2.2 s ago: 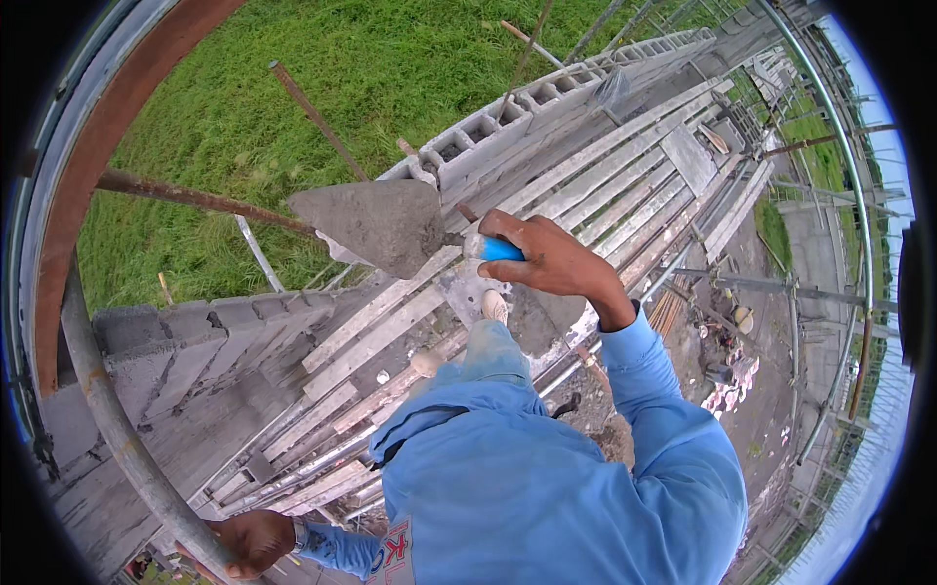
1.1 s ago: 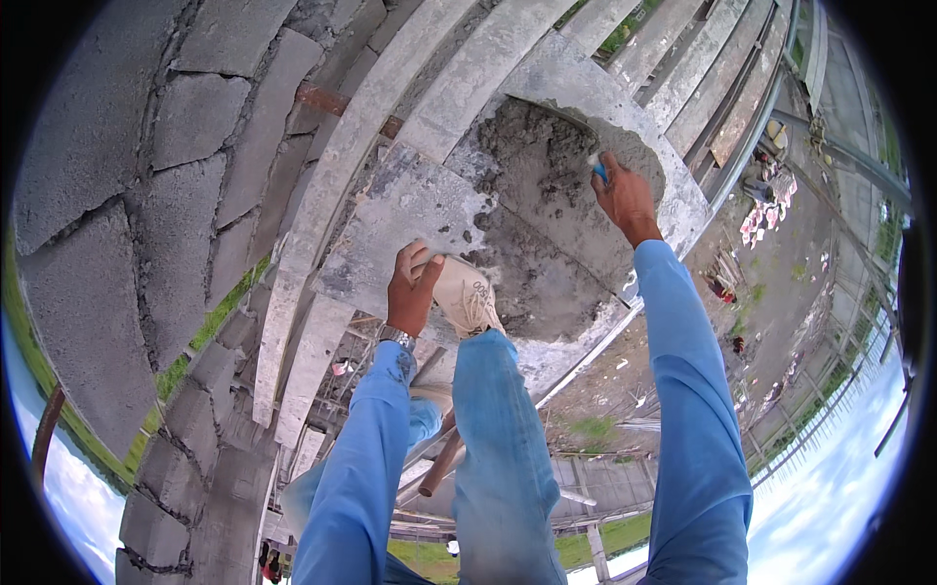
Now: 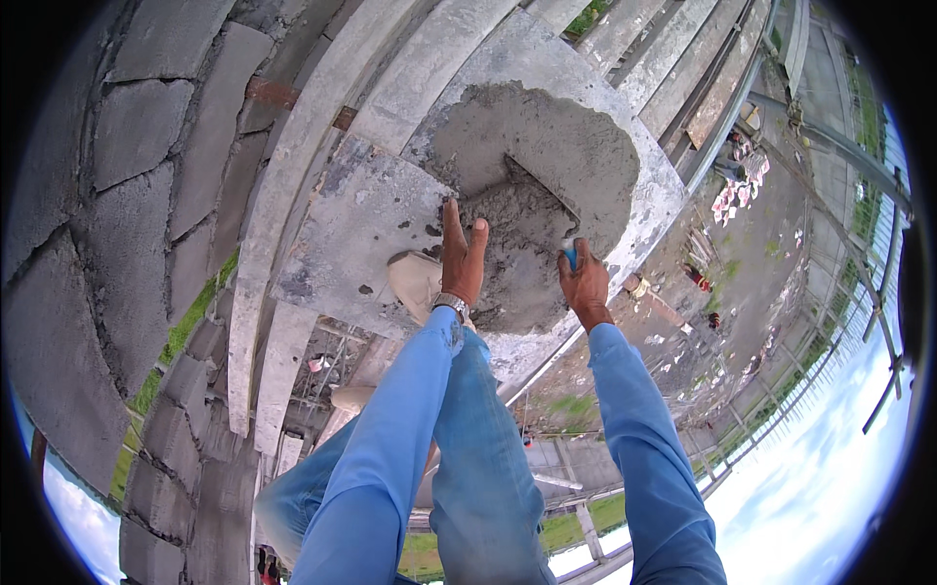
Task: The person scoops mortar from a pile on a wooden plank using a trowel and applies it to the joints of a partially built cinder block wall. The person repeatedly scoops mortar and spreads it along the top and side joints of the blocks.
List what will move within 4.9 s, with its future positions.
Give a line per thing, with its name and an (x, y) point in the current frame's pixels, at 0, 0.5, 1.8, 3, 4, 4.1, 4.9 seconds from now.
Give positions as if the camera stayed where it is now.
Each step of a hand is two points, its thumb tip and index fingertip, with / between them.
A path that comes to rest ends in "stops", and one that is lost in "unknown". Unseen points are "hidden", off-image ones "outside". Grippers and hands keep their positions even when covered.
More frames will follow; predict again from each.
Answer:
blue-handled masonry trowel: (549, 208) (520, 259) hidden hidden hidden hidden hidden
right hand: (565, 252)/(579, 243) (526, 278)/(536, 291) unknown

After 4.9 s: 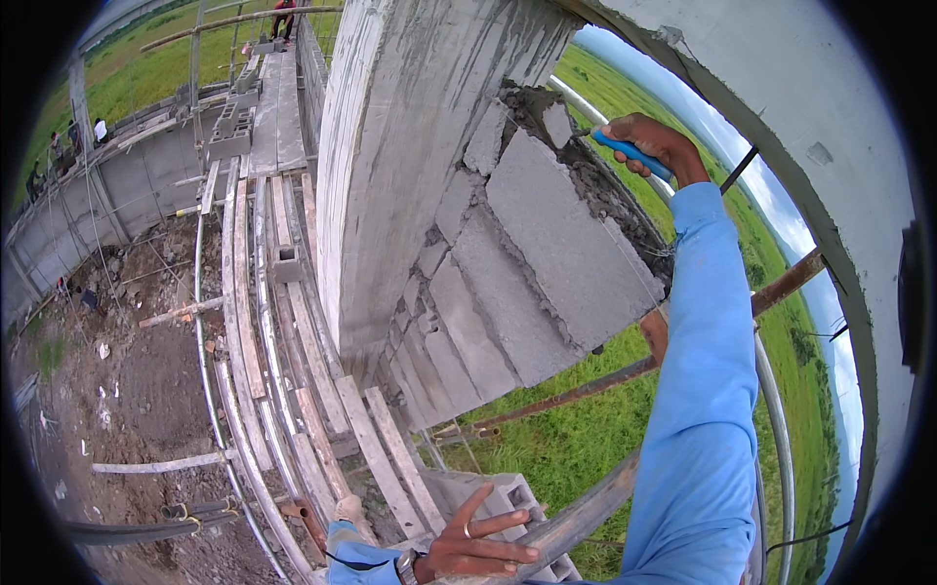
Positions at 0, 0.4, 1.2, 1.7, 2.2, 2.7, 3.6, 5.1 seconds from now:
blue-handled masonry trowel: (571, 130) (573, 127) (568, 127) (575, 121) (549, 114) (588, 156) (680, 388) outside
left hand: (504, 565)/(511, 565) (500, 567)/(509, 563) (500, 570)/(512, 567) (487, 564)/(508, 562) (493, 563)/(504, 558) (506, 566)/(511, 561) (463, 568)/(460, 520) outside
right hand: (606, 130)/(603, 137) (601, 124)/(604, 137) (599, 125)/(600, 138) (603, 118)/(610, 129) (575, 119)/(588, 120) (624, 151)/(625, 148) (711, 534)/(716, 507) outside

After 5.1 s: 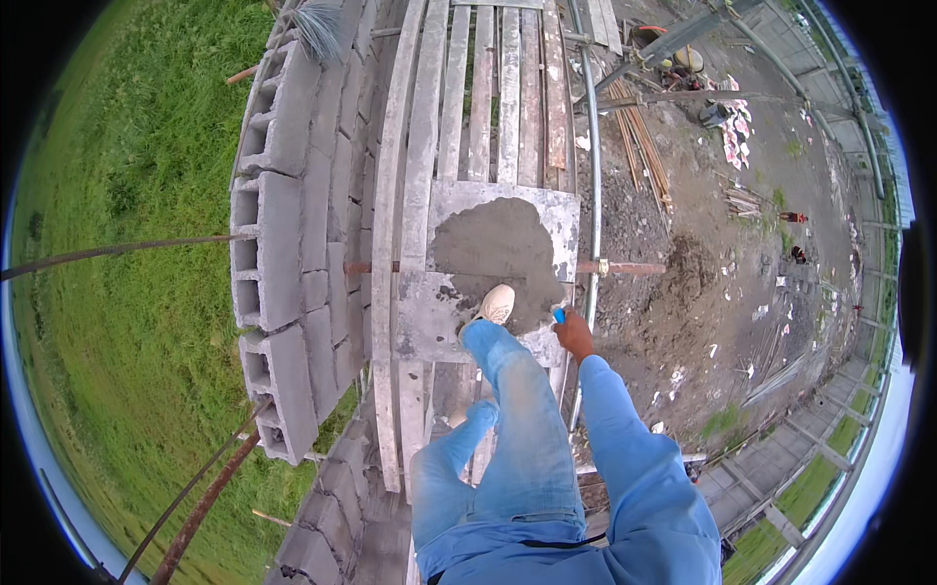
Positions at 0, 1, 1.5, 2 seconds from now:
blue-handled masonry trowel: (553, 309) (447, 206) hidden hidden
right hand: (558, 322)/(564, 316) (563, 252)/(562, 252) (681, 162)/(674, 162) unknown

